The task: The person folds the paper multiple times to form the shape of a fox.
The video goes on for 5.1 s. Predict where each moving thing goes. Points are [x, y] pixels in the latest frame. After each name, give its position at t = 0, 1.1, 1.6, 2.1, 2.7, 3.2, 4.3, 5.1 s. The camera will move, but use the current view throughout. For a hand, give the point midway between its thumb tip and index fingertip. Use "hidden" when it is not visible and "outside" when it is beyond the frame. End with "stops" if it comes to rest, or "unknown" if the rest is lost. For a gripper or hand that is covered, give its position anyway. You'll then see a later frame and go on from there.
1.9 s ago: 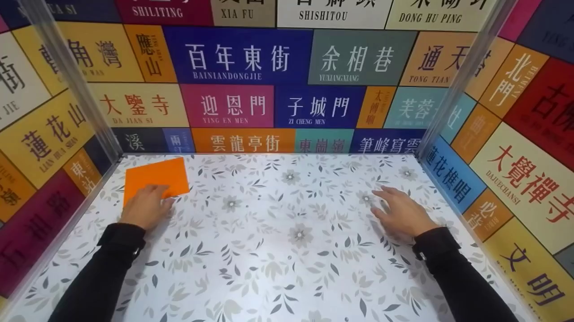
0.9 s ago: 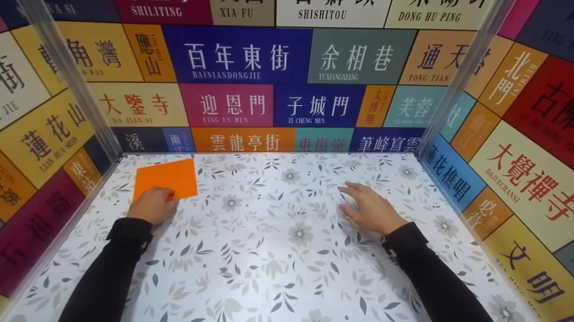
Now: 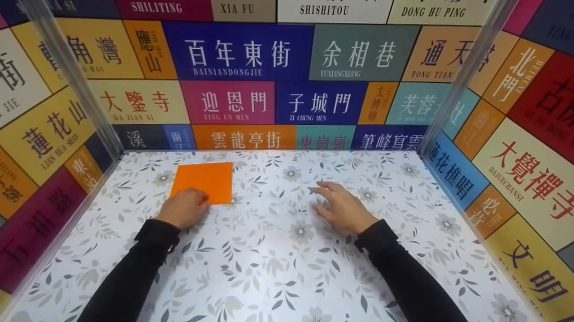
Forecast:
orange square paper: [203, 182] [256, 196] [275, 201] [284, 205] [285, 206] [285, 208] [284, 212] [286, 215]
left hand: [214, 195] [265, 210] [284, 218] [292, 222] [291, 223] [284, 221] [279, 219] [282, 223]
right hand: [317, 193] [301, 201] [299, 206] [302, 212] [303, 216] [299, 221] [300, 222] [308, 217]

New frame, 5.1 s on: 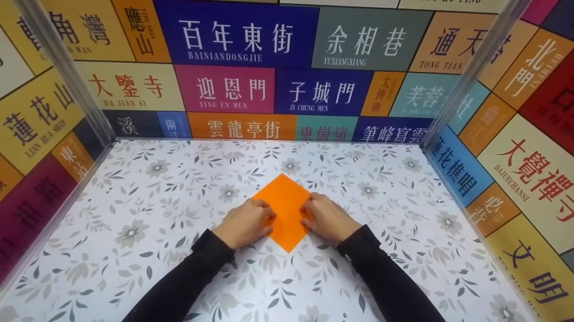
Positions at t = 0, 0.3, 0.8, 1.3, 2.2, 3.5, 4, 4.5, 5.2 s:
left hand: [280, 218] [279, 218] [280, 218] [280, 217] [278, 209] [282, 175] stops
right hand: [307, 213] [307, 213] [310, 213] [304, 220] [301, 229] stops

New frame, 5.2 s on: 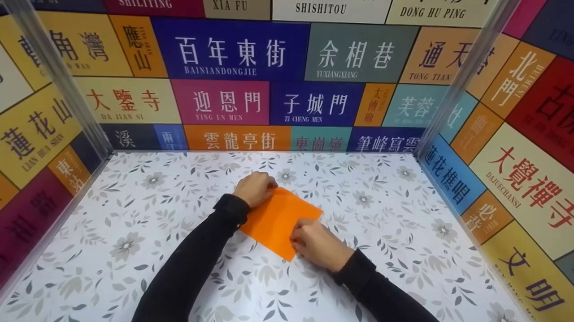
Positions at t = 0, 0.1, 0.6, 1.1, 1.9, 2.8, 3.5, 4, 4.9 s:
left hand: [281, 185] [281, 185] [279, 183] [274, 177] [276, 199] [283, 224] [286, 238] [287, 242] [290, 246]

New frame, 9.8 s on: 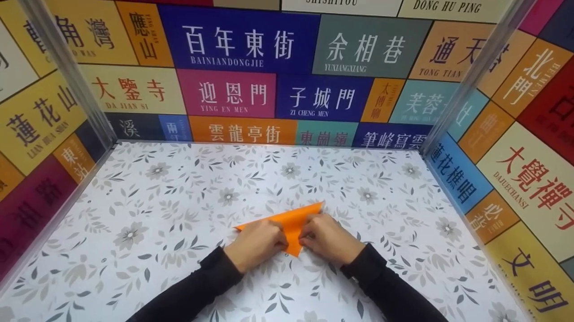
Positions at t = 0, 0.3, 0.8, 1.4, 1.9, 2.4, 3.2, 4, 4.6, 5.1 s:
right hand: [305, 239] [308, 233] [308, 206] [292, 209] [290, 211] [290, 207] [294, 204] [292, 204] [292, 204] [298, 203]

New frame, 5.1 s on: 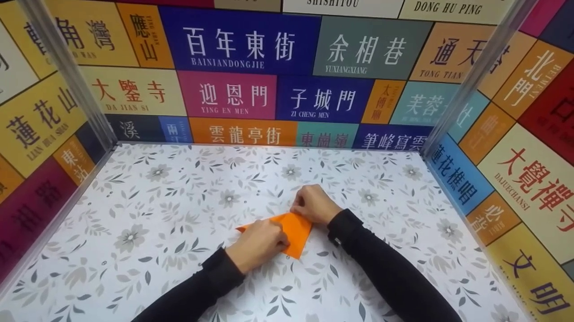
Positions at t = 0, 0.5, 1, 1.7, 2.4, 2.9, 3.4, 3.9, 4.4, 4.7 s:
right hand: [299, 205] [299, 204] [309, 202] [320, 200] [329, 198] [333, 197] [330, 198] [325, 205] [314, 220] [308, 226]

